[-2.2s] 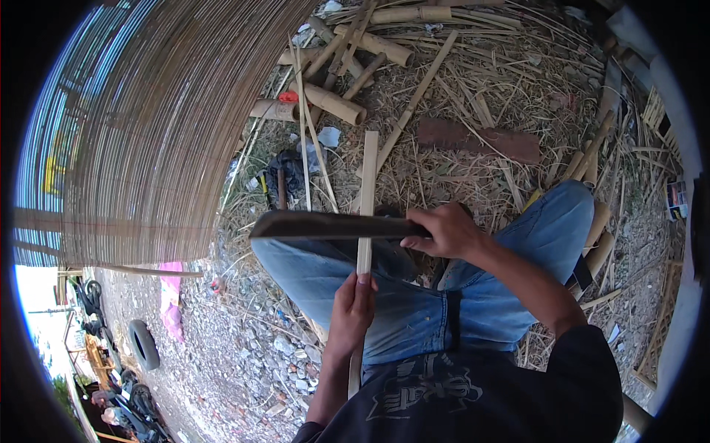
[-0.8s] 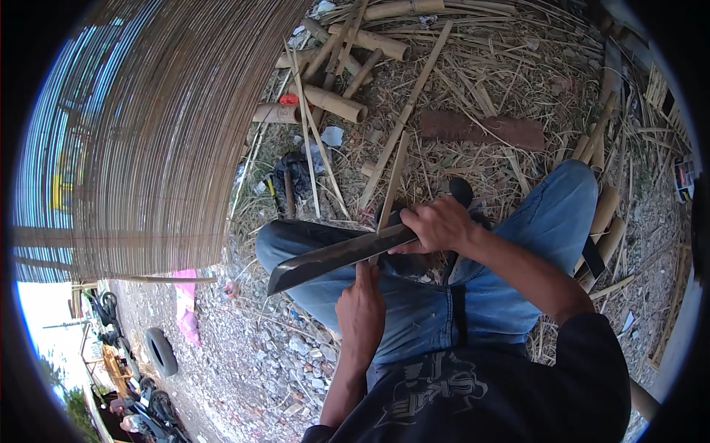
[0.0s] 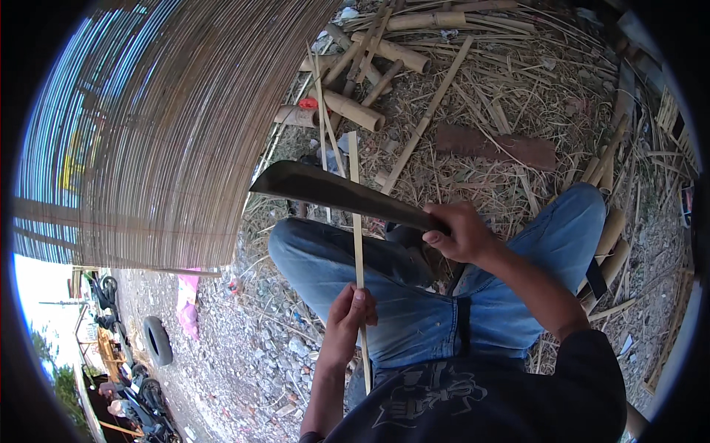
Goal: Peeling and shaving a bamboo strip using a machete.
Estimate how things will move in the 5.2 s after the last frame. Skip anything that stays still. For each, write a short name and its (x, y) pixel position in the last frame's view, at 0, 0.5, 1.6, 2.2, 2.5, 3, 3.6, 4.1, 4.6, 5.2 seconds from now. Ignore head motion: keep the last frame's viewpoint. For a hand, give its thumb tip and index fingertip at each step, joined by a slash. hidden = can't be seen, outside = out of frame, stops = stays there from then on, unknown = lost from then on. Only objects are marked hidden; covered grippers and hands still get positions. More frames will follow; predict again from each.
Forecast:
machete with black handle: (357, 197) (360, 281) (356, 274) (387, 246) (439, 111) (355, 212) (378, 247) (493, 100) (459, 101) (533, 55)
long flat bamboo strip: (359, 266) (384, 264) (384, 268) (382, 291) (380, 315) (372, 279) (372, 297) (371, 304) (351, 269) (433, 170)
left hand: (353, 287)/(372, 299) (381, 287)/(387, 311) (380, 288)/(386, 298) (381, 305)/(384, 324) (375, 337)/(377, 352) (369, 293)/(386, 307) (372, 307)/(380, 332) (369, 314)/(378, 336) (352, 289)/(362, 312) (434, 188)/(419, 226)
right hand: (419, 235)/(429, 221) (394, 284)/(413, 248) (398, 276)/(412, 245) (418, 241)/(437, 208) (455, 145)/(476, 158) (402, 245)/(423, 232) (411, 238)/(433, 208) (501, 108)/(485, 136) (466, 158)/(474, 174) (546, 205)/(519, 220)

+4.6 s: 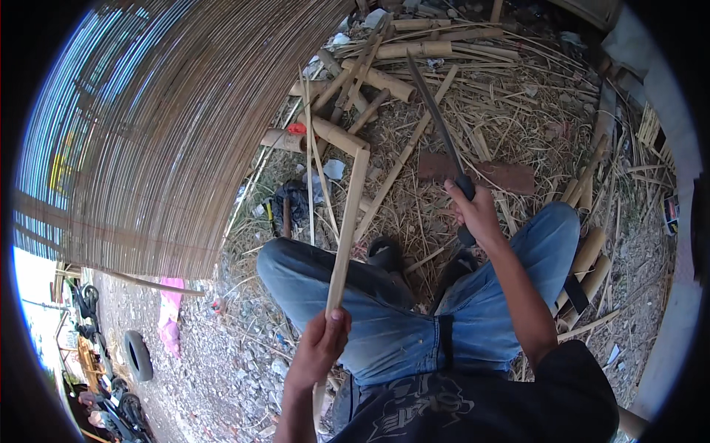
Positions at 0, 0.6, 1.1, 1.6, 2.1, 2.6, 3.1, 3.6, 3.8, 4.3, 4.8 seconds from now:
machete with black handle: (442, 131) (510, 88) (524, 103) (517, 154) (490, 165) (500, 95) (464, 103) (477, 100) (496, 105) (484, 153) (454, 174)
long flat bamboo strip: (336, 290) (414, 198) (406, 150) (480, 175) (465, 180) (469, 120) (457, 87) (482, 54) (501, 61) (491, 69) (466, 93)
left hand: (337, 309)/(347, 331) (414, 214)/(400, 249) (420, 158)/(400, 148) (479, 184)/(466, 180) (460, 192)/(449, 192) (461, 138)/(456, 145) (415, 124)/(449, 118) outside outside (516, 33)/(520, 18) unknown
right hand: (447, 185)/(455, 200) (520, 227)/(495, 242) (539, 220)/(495, 243) (520, 243)/(503, 260) (496, 252)/(484, 269) (496, 245)/(485, 255) (472, 218)/(478, 222) (496, 218)/(503, 222) (509, 214)/(513, 221) (492, 216)/(497, 231) (468, 226)/(473, 239)

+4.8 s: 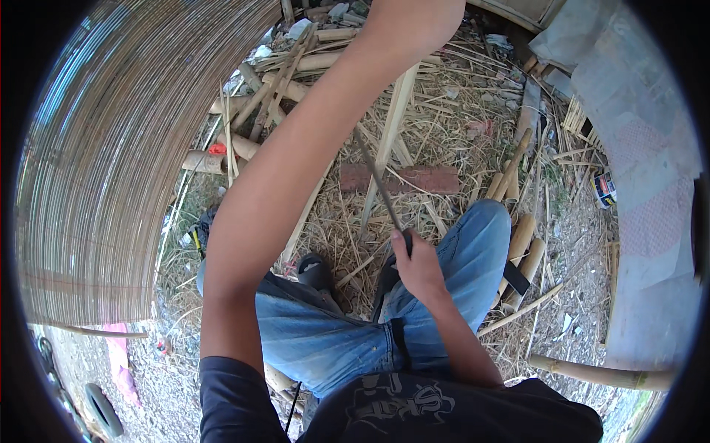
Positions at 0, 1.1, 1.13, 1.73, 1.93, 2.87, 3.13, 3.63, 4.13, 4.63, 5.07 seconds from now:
machete with black handle: (379, 186) (431, 146) (428, 144) (366, 164) (386, 159) (406, 171) (395, 175) (414, 176) (424, 184) (408, 195) (410, 184)
long flat bamboo strip: (397, 111) (410, 137) (406, 138) (367, 115) (391, 119) (400, 128) (387, 130) (405, 129) (429, 131) (416, 133) (412, 138)
right hand: (399, 236)/(405, 247) (429, 210)/(442, 207) (429, 210)/(441, 211) (390, 226)/(405, 220) (407, 212)/(418, 207) (431, 224)/(437, 227) (429, 231)/(436, 241) (437, 229)/(443, 239) (426, 235)/(431, 240) (428, 231)/(427, 254) (425, 233)/(431, 239)

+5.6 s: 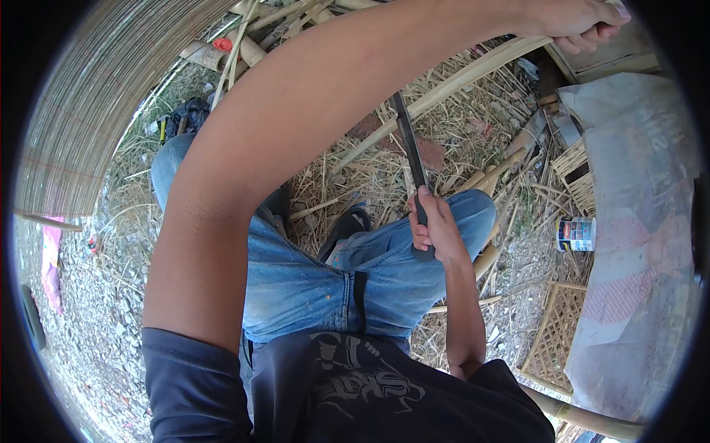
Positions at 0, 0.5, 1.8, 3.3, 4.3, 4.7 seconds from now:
machete with black handle: (408, 142) (459, 114) (357, 125) (363, 125) (351, 130) (366, 119)
long flat bamboo strip: (457, 81) (441, 92) (389, 52) (409, 79) (387, 61) (392, 67)
right hand: (421, 187)/(415, 211) (428, 180)/(418, 191) (363, 172)/(364, 193) (370, 157)/(359, 160) (358, 164)/(352, 183) (366, 153)/(361, 172)

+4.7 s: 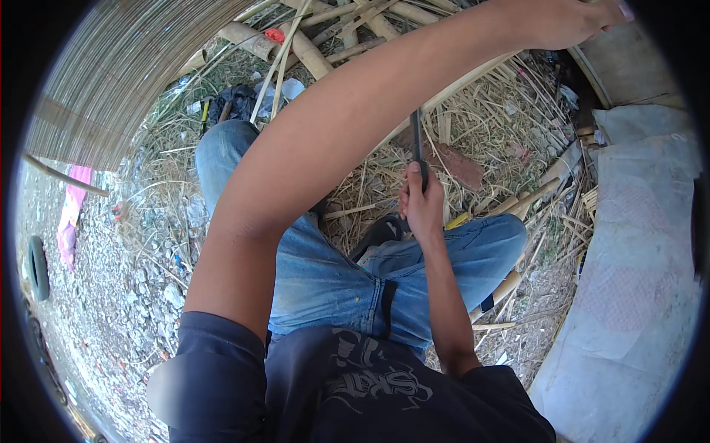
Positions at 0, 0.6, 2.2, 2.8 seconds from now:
machete with black handle: (416, 131) (360, 209) (396, 152) (388, 155)
right hand: (413, 163)/(405, 181) (356, 212)/(366, 216) (405, 186)/(390, 203) (393, 193)/(390, 205)

